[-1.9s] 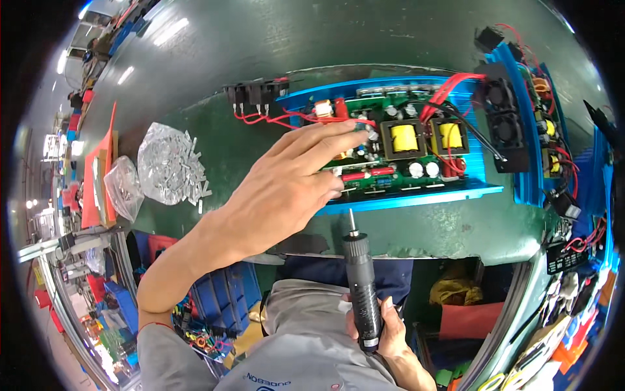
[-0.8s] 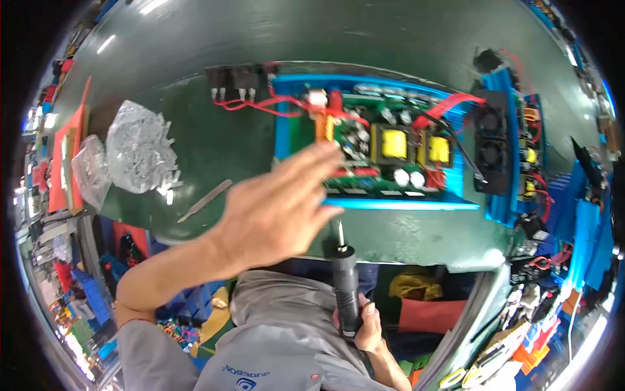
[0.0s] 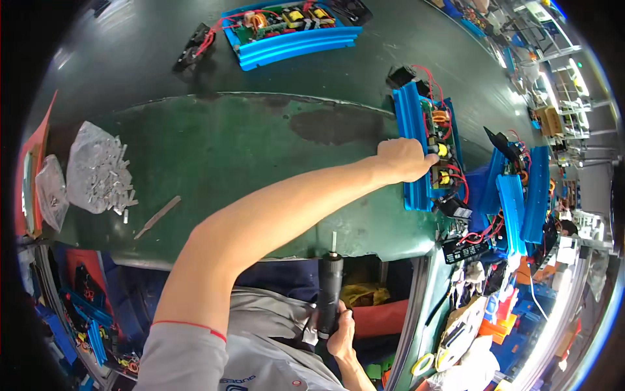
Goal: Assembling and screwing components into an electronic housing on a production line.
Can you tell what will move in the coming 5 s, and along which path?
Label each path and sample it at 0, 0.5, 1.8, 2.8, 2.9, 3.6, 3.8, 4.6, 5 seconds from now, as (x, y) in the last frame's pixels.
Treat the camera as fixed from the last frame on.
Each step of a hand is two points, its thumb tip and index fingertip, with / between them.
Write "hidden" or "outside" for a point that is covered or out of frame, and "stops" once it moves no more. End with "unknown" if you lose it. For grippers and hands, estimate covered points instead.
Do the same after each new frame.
blue inverter housing with circuit board: (288, 31) (266, 12) (121, 43) stops
blue inverter housing with circuit board: (430, 145) (428, 143) (291, 164) (257, 167) (255, 169) (259, 167) (262, 165) (269, 163) (269, 163)
black electric screwdriver: (329, 291) (326, 284) (410, 245) (417, 190) stops
metal tweezers: (158, 217) (158, 217) (158, 217) (158, 217) (158, 217) (158, 217) (158, 217) (84, 246) (103, 247)
small metal clamp strip: hidden hidden hidden hidden hidden hidden hidden (130, 199) (164, 217)
left hand: (433, 155)/(402, 163) (267, 13)/(255, 35) (243, 154)/(227, 143) (175, 164)/(196, 156) (176, 158)/(189, 143) (202, 219)/(204, 207) (226, 229)/(219, 219) (96, 251)/(89, 239) (104, 245)/(107, 238)
right hand: (348, 312)/(319, 299) (345, 307)/(317, 297) (409, 266)/(396, 246) (245, 130)/(231, 113) (257, 140)/(245, 117) (249, 174)/(262, 161) (259, 163)/(270, 161) (142, 209)/(136, 202) (147, 234)/(139, 221)

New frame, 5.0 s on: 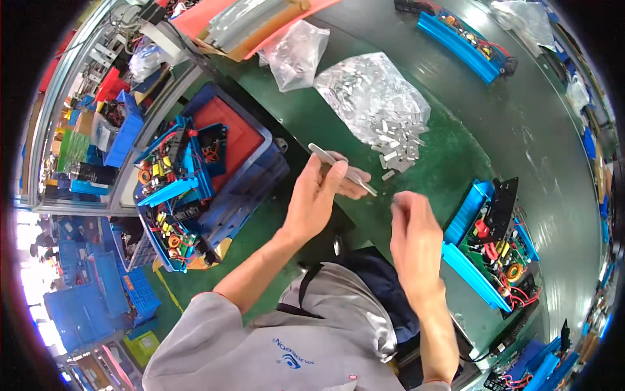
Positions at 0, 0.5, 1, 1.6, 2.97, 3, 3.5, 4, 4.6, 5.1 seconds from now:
black electric screwdriver: (514, 329) (514, 329) (514, 322) (441, 348) (410, 324) (413, 325) (414, 336) (414, 329) (407, 325) (416, 328)
metal tweezers: (343, 169) (431, 242) (465, 258) (489, 251) (466, 267) (466, 268) (456, 280) (462, 288) (419, 270) (440, 306)
small metal clamp strip: (431, 219) (456, 279) (486, 282) (488, 269) hidden hidden hidden hidden hidden hidden
left hand: (342, 168)/(344, 164) (438, 254)/(441, 239) (476, 274)/(481, 268) (490, 263)/(497, 257) (475, 271)/(488, 272) (475, 273)/(489, 272) (470, 277)/(486, 276) (477, 283)/(490, 282) (430, 263)/(437, 262) (446, 281)/(464, 280)
right hand: (398, 210)/(403, 195) (458, 283)/(460, 275) (502, 331)/(513, 334) (426, 360)/(428, 348) (422, 342)/(397, 330) (426, 344)/(398, 331) (433, 348)/(393, 339) (420, 351)/(391, 333) (402, 345)/(387, 331) (415, 347)/(401, 342)

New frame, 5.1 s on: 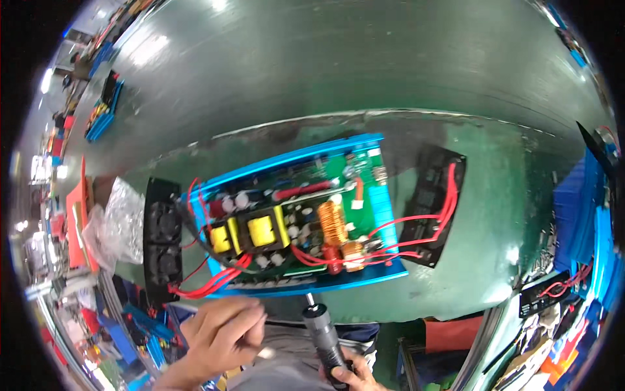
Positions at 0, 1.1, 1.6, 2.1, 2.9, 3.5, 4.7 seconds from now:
black electric screwdriver: (325, 344) (330, 344) (337, 345) (340, 346) (381, 329) (317, 330) (280, 329)
metal tweezers: (258, 349) (209, 306) (236, 363) (299, 322) (190, 276) (173, 267) (173, 267)
left hand: (253, 316)/(252, 312) (230, 295)/(217, 280) (243, 327)/(235, 321) (283, 303)/(292, 277) (181, 279)/(173, 271) (156, 263)/(154, 260) (216, 242)/(219, 232)
right hand: (329, 369)/(325, 363) (325, 372)/(316, 354) (329, 374)/(319, 356) (358, 358)/(319, 350) (400, 344)/(369, 328) (336, 356)/(324, 335) (308, 344)/(283, 341)

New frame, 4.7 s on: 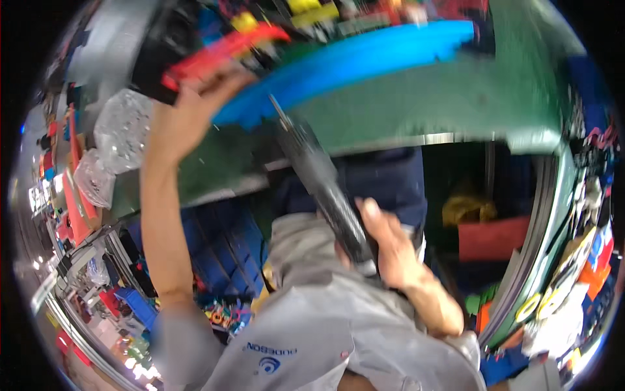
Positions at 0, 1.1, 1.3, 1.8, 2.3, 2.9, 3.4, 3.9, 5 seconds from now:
black electric screwdriver: (325, 191) (350, 213) (350, 215) (396, 207) (358, 195) (342, 187) (340, 187) (353, 204) (361, 209)
left hand: (237, 82)/(239, 80) (241, 129)/(261, 103) (237, 132)/(256, 99) (161, 116)/(159, 107) (131, 124)/(131, 117) (233, 73)/(235, 59) (268, 74)/(271, 63) (265, 99)/(274, 79) (257, 147)/(286, 86)
right hand: (368, 199)/(328, 215) (378, 222)/(335, 234) (376, 217)/(335, 229) (413, 219)/(387, 214) (396, 217)/(369, 205) (383, 207)/(355, 198) (390, 196)/(342, 214) (396, 204)/(335, 230) (393, 203)/(331, 229)

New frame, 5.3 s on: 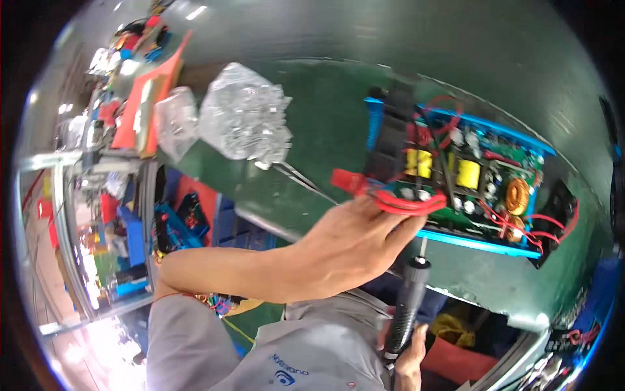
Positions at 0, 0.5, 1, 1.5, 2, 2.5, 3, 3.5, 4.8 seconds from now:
blue inverter housing with circuit board: (459, 178) (459, 178) (459, 178) (459, 178) (459, 178) (453, 177) (451, 176) (447, 180) (445, 180)
black electric screwdriver: (407, 306) (421, 309) (407, 304) (403, 294) (404, 287) (407, 306) (412, 310) (415, 314) (405, 314)
left hand: (378, 244)/(412, 211) (269, 131)/(270, 117) (262, 100)/(258, 91) (330, 201)/(338, 170) (430, 210)/(438, 200) (421, 226)/(428, 213) (417, 224)/(433, 217) (407, 252)/(429, 224) (410, 245)/(429, 227)
right hand: (425, 326)/(384, 313) (433, 332)/(409, 308) (422, 334)/(396, 314) (423, 327)/(401, 303) (427, 320)/(400, 299) (432, 322)/(381, 312) (441, 321)/(380, 319) (430, 338)/(380, 326) (427, 326)/(373, 312)

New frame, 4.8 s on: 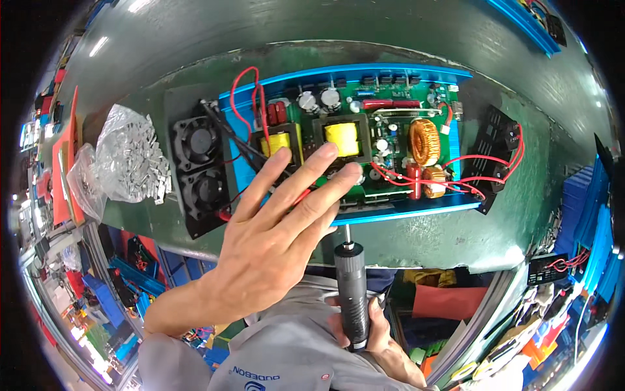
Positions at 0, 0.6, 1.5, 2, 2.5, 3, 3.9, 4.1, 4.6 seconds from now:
blue inverter housing with circuit board: (347, 145) (348, 141) (322, 108) (326, 98) (334, 109) (388, 153) (396, 153) (374, 163) (391, 156)
blue inverter housing with circuit board: (527, 20) (527, 20) outside (528, 43) (545, 117) (557, 151) stops
black electric screwdriver: (352, 293) (497, 242) (518, 187) stops
metal tweezers: (194, 212) (194, 212) (194, 212) (194, 212) (194, 212) (194, 212) (194, 212) (194, 212) (215, 199)
left hand: (315, 234)/(325, 211) (333, 83)/(301, 84) (274, 67)/(252, 79) (268, 61)/(240, 89) (269, 96)/(248, 146) (343, 204)/(348, 221) (341, 230)/(311, 224) (332, 241)/(307, 233) (217, 211)/(213, 197)
right hand: (378, 301)/(323, 297) (464, 265)/(487, 247) (515, 31)/(520, 17) (520, 71)/(528, 69) (527, 133)/(536, 130) (425, 280)/(438, 275) (518, 164)/(540, 125) (535, 240)/(555, 217) (437, 231)/(449, 215)

